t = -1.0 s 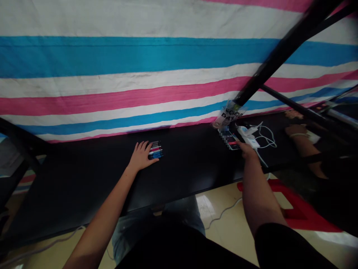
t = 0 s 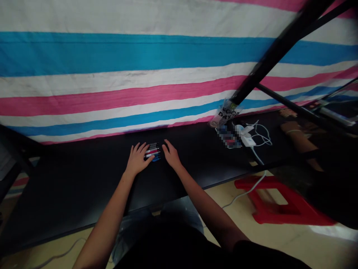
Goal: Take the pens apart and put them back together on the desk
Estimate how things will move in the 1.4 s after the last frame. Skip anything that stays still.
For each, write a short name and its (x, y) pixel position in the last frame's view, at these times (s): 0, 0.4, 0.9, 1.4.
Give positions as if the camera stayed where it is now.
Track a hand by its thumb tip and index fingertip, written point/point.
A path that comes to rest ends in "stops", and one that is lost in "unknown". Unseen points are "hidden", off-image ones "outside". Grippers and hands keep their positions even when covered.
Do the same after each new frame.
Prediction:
left hand: (153, 156)/(150, 145) (149, 151)/(150, 144) (138, 145)/(142, 141) (132, 145)/(139, 141)
right hand: (163, 145)/(162, 140) (153, 143)/(152, 140) (156, 140)/(152, 138) (159, 139)/(154, 139)

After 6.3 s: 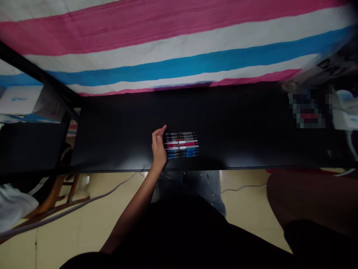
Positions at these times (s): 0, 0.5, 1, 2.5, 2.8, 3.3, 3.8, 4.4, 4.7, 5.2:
black pen barrel with refill: hidden hidden hidden hidden (175, 135) (176, 136) (176, 135) (177, 134) (176, 130) (177, 106)
black pen grip section: hidden hidden hidden hidden (187, 135) (187, 135) (186, 135) (186, 134) (185, 127) (183, 106)
left hand: (158, 136)/(163, 131) (157, 136)/(163, 131) (155, 136)/(162, 131) (155, 136)/(164, 132) (155, 136)/(163, 132) (156, 136)/(164, 132) (168, 144)/(166, 136) (181, 161)/(180, 143) (177, 137)/(178, 128) (176, 110)/(178, 108)

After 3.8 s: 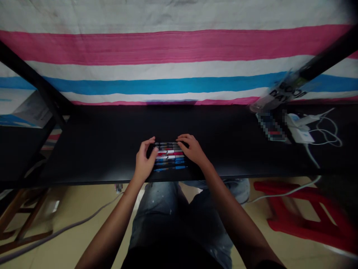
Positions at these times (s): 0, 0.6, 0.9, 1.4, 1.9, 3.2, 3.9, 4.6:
black pen barrel with refill: (166, 143) (167, 143) (166, 138) (167, 118) (166, 120) (165, 119) (164, 119) (163, 116)
black pen grip section: (176, 143) (176, 144) (174, 137) (173, 118) (171, 120) (171, 118) (171, 117) (175, 112)
left hand: (157, 150)/(156, 143) (170, 170)/(170, 151) (167, 144)/(168, 136) (166, 121)/(168, 120) (166, 121)/(169, 120) (164, 121)/(165, 120) (163, 121)/(163, 120) (161, 119)/(161, 120)
right hand: (178, 143)/(175, 142) (175, 143)/(172, 143) (174, 136)/(172, 137) (170, 112)/(171, 119) (170, 116)/(171, 119) (169, 119)/(170, 119) (170, 119)/(170, 117) (176, 110)/(177, 112)

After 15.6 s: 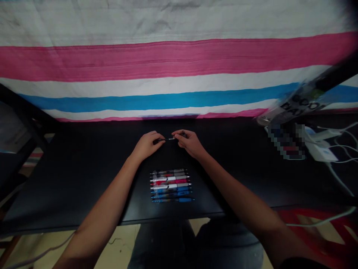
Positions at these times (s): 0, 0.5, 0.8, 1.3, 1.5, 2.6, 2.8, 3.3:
black pen grip section: (182, 134) (183, 134) (182, 134) (183, 136) (182, 137) (178, 134) (177, 135) (174, 137)
right hand: (174, 135)/(173, 134) (175, 135)/(174, 135) (173, 136)/(173, 136) (180, 130)/(174, 132) (184, 127)/(177, 130) (178, 132)/(177, 130) (177, 133)/(175, 131) (175, 134)/(171, 135)

